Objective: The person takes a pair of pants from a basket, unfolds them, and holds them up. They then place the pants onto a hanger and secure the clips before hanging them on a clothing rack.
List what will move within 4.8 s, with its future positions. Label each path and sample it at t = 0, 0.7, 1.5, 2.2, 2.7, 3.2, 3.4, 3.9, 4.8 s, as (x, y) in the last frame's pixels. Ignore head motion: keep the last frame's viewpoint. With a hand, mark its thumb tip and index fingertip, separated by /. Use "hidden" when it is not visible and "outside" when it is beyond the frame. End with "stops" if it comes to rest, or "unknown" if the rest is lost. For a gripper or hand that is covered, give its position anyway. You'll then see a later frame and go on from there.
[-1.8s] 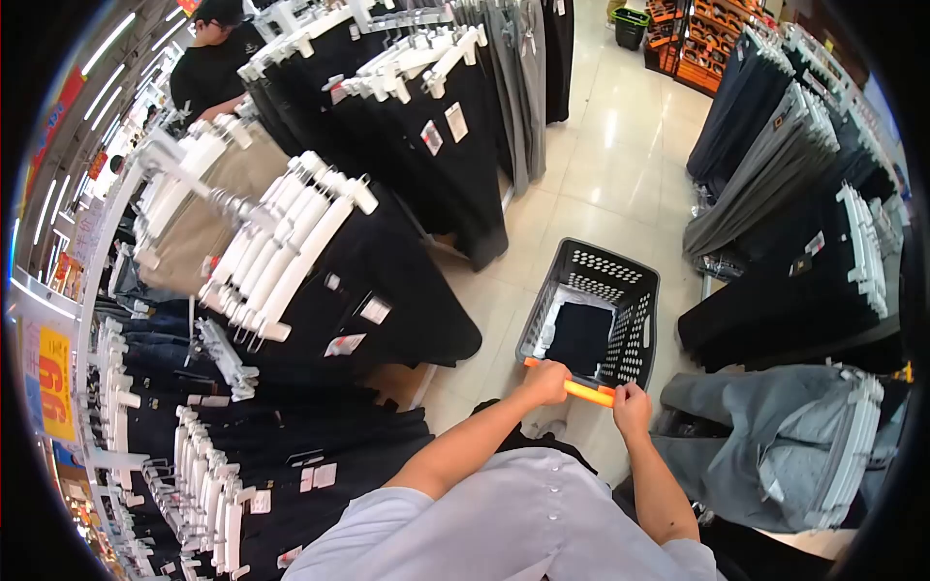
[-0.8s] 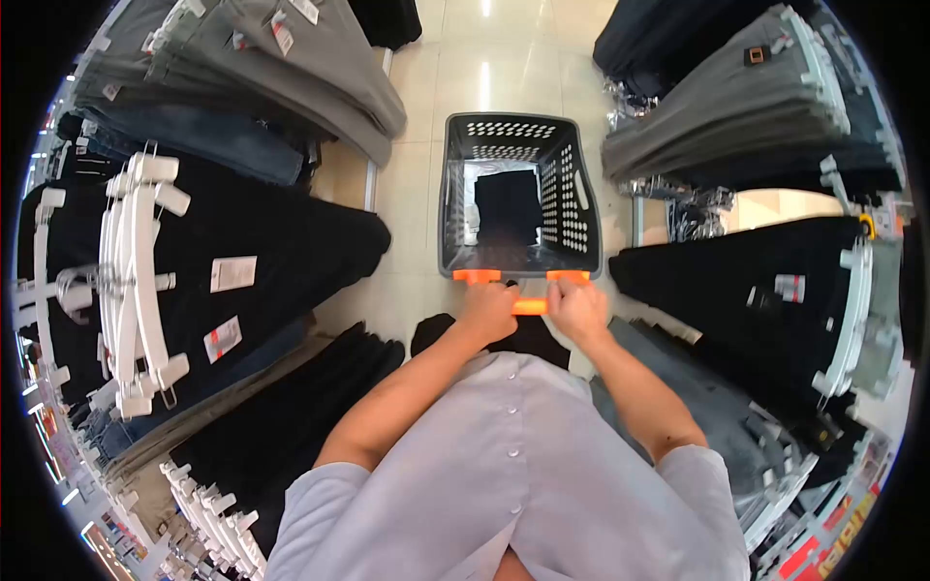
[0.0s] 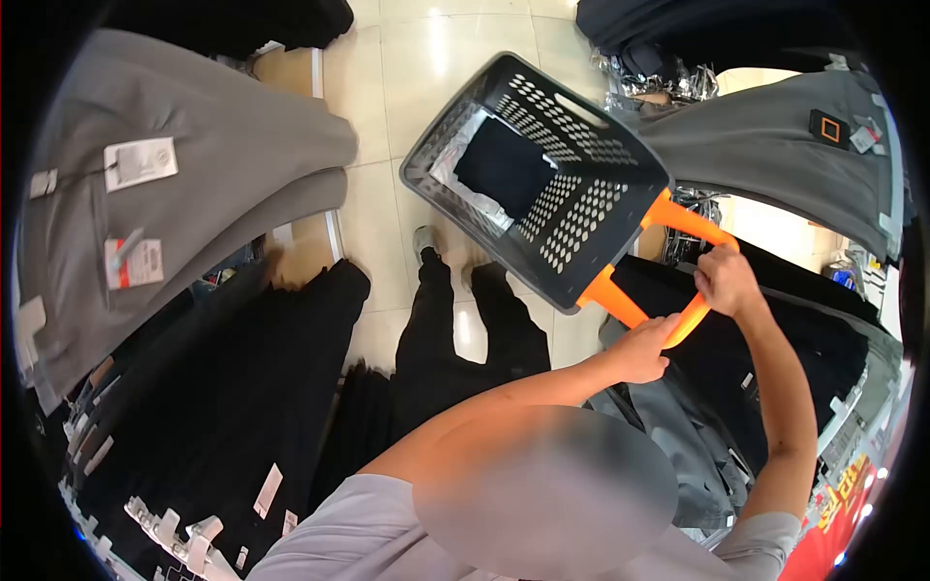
dark shopping basket with orange handle: (535, 182) (509, 443) stops
dark navy pants: (504, 166) (504, 166) (508, 159) (612, 189) (624, 313) (434, 518) (402, 525) (357, 552) outside
left hand: (662, 363)/(673, 313) (503, 191)/(500, 182) (495, 152)/(489, 149) (669, 318)/(668, 302) (440, 398)/(466, 346) (376, 575)/(365, 533) (342, 566)/(320, 537) outside/(316, 568) outside
right hand: (702, 274)/(710, 276) (544, 182)/(546, 182) (524, 174)/(545, 170) (671, 234)/(659, 219) (755, 288)/(714, 196) (482, 454)/(404, 433) (402, 467)/(340, 436) (358, 504)/(284, 479) outside/(299, 559)

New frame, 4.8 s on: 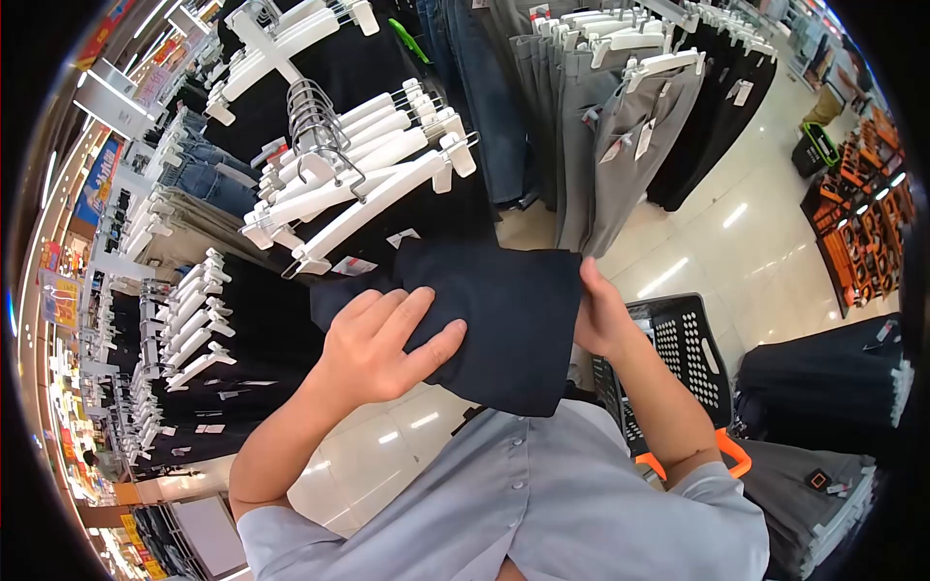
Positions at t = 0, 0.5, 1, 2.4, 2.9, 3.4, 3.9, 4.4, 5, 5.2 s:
dark navy pants: (480, 320) (460, 317) (444, 368) (477, 320) (452, 330) (446, 325) (438, 335) (458, 352) (453, 440) (436, 450)
left hand: (426, 343)/(456, 325) (450, 390)/(468, 368) (436, 387)/(395, 317) (383, 356)/(432, 315) (357, 361)/(397, 327) (348, 368)/(378, 337) (369, 377)/(387, 344) (418, 423)/(427, 407) (404, 442)/(393, 381) (413, 434)/(409, 375)
right hand: (583, 259)/(535, 265) (502, 263)/(500, 238) (499, 394)/(488, 371) (516, 380)/(501, 368) (517, 359)/(541, 302) (497, 373)/(515, 316) (475, 384)/(481, 337) (482, 349)/(479, 328) (485, 416)/(472, 388) (480, 414)/(451, 393)

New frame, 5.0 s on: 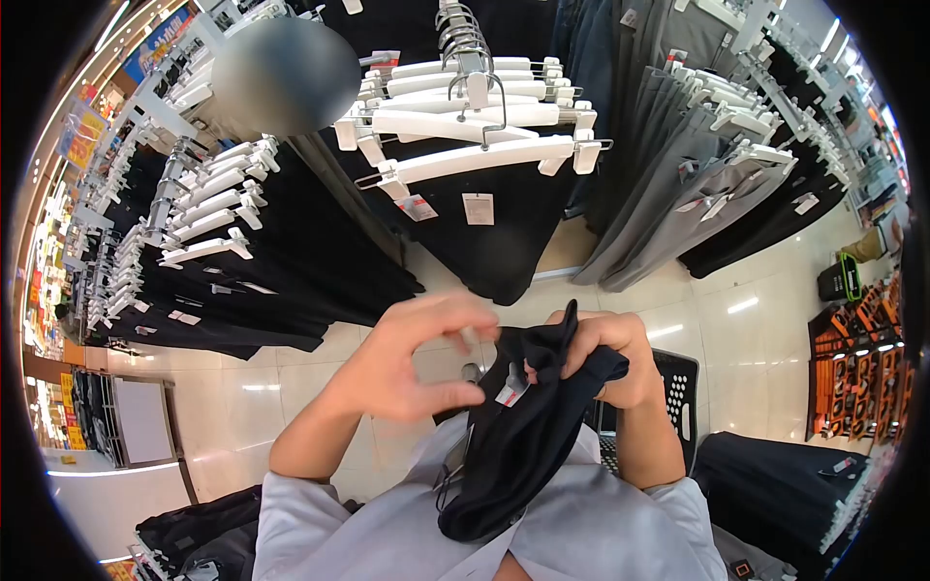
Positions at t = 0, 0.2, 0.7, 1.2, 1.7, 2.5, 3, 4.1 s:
dark navy pants: (523, 421) (506, 428) (504, 433) (485, 306) (442, 289) (441, 247) (517, 237) (576, 210)
left hand: (485, 412)/(495, 343) (497, 405)/(512, 341) (507, 379)/(502, 348) (289, 271)/(285, 265) (283, 266)/(275, 253) (302, 236)/(296, 217) (308, 258)/(304, 248) (558, 240)/(565, 211)
right hand: (563, 406)/(564, 374) (551, 402)/(541, 373) (550, 404)/(543, 376) (695, 293)/(688, 278) (644, 243)/(639, 229) (617, 229)/(614, 214) (631, 211)/(629, 197) (608, 220)/(627, 183)

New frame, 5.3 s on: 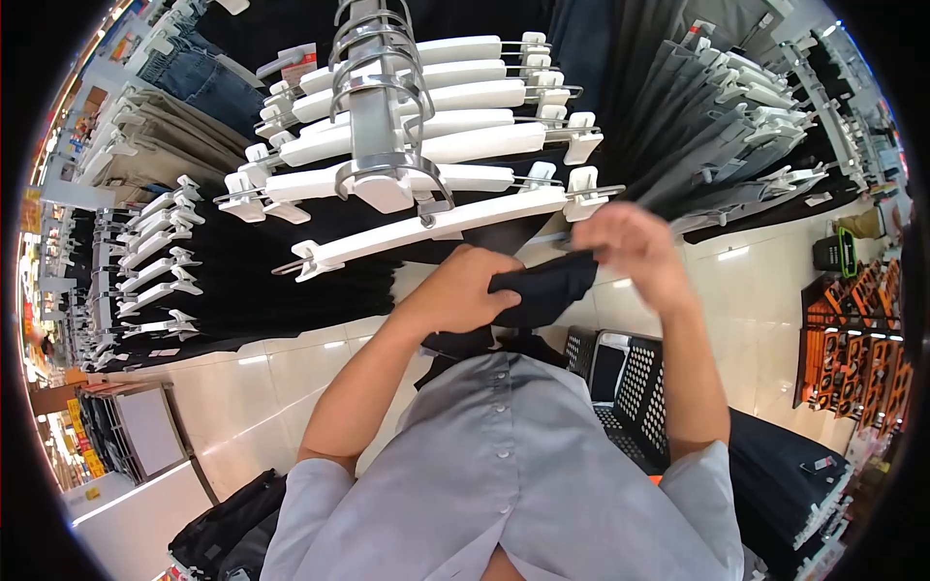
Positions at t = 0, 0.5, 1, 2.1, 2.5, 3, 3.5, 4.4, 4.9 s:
dark navy pants: (530, 293) (491, 278) (501, 256) (510, 245) (512, 240) (449, 275) (460, 274) (440, 274) (437, 283)
left hand: (515, 300)/(519, 283) (503, 254)/(506, 240) (496, 251)/(493, 230) (497, 237)/(484, 220) (505, 231)/(487, 214) (483, 252)/(499, 192) (407, 256)/(416, 236) (382, 298)/(381, 284) (391, 297)/(389, 280)
right hand: (604, 267)/(594, 217) (557, 197)/(549, 168) (541, 212)/(544, 177) (548, 215)/(551, 197) (553, 207)/(540, 175) (550, 224)/(541, 177) (562, 222)/(552, 177) (553, 214)/(536, 169) (552, 218)/(542, 182)

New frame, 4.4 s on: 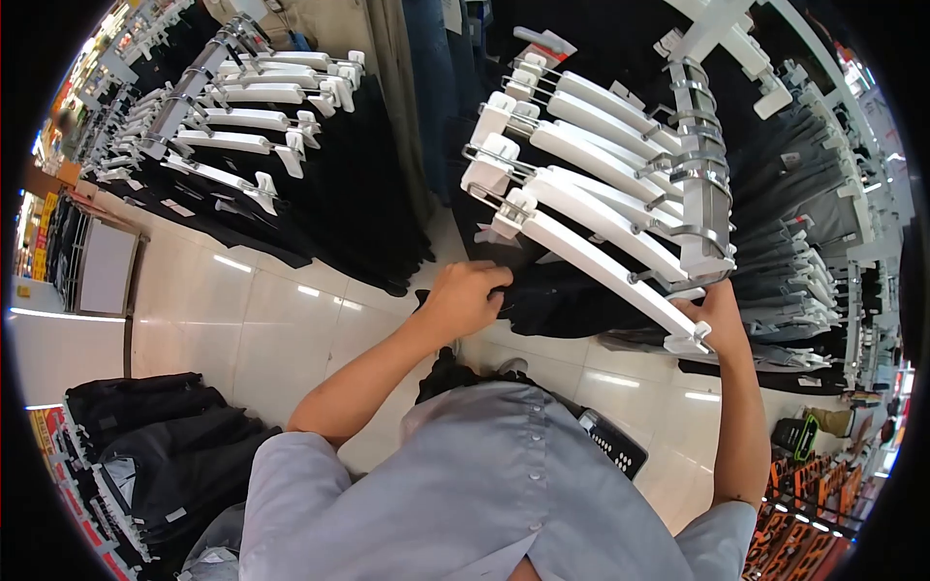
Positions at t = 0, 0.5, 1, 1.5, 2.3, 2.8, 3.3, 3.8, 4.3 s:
dark navy pants: (567, 305) (551, 309) (564, 314) (574, 313) (568, 307) (517, 293) (523, 293) (535, 297) (567, 308)
white clip hanger: (613, 228) (615, 230) (609, 227) (610, 227) (608, 229) (607, 227) (603, 233) (606, 239) (583, 290)
left hand: (495, 296)/(502, 283) (491, 297)/(498, 281) (516, 320)/(519, 289) (523, 301)/(533, 284) (517, 293)/(519, 277) (481, 233)/(482, 200) (481, 230)/(466, 165) (475, 252)/(468, 190) (481, 293)/(491, 244)
right hand: (674, 307)/(678, 269) (669, 309)/(675, 280) (664, 312)/(671, 288) (663, 311)/(671, 285) (665, 310)/(672, 281) (662, 300)/(672, 266) (658, 300)/(668, 263) (728, 302)/(730, 281) (514, 223)/(497, 211)

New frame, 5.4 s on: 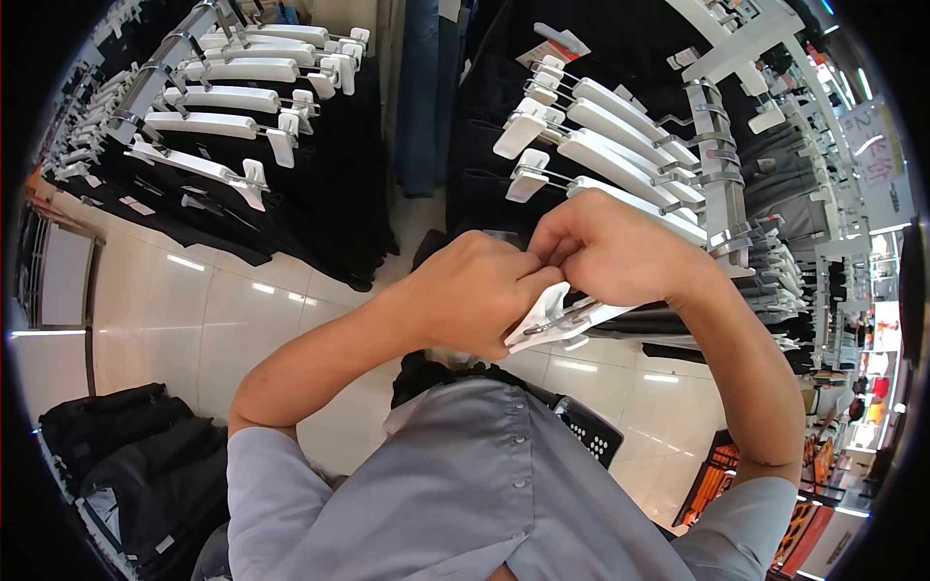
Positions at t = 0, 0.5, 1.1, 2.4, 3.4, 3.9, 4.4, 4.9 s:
dark navy pants: (487, 244) (538, 260) (503, 275) (494, 290) (533, 291) (531, 280) (526, 270) (512, 277)
white clip hanger: (603, 309) (604, 284) (594, 223) (603, 225) (637, 244) (637, 242) (632, 241) (627, 248)
left hand: (522, 322)/(549, 289) (492, 286)/(512, 263) (480, 239)/(493, 200) (473, 208)/(481, 208) (467, 217)/(480, 224) (474, 202)/(479, 211) (487, 196)/(485, 170) (474, 220)/(471, 215)
right hand: (577, 270)/(544, 271) (576, 240)/(553, 226) (552, 228)/(535, 165) (525, 206)/(537, 183) (529, 221)/(539, 191) (541, 226)/(546, 201) (553, 224)/(550, 199) (553, 238)/(544, 199)

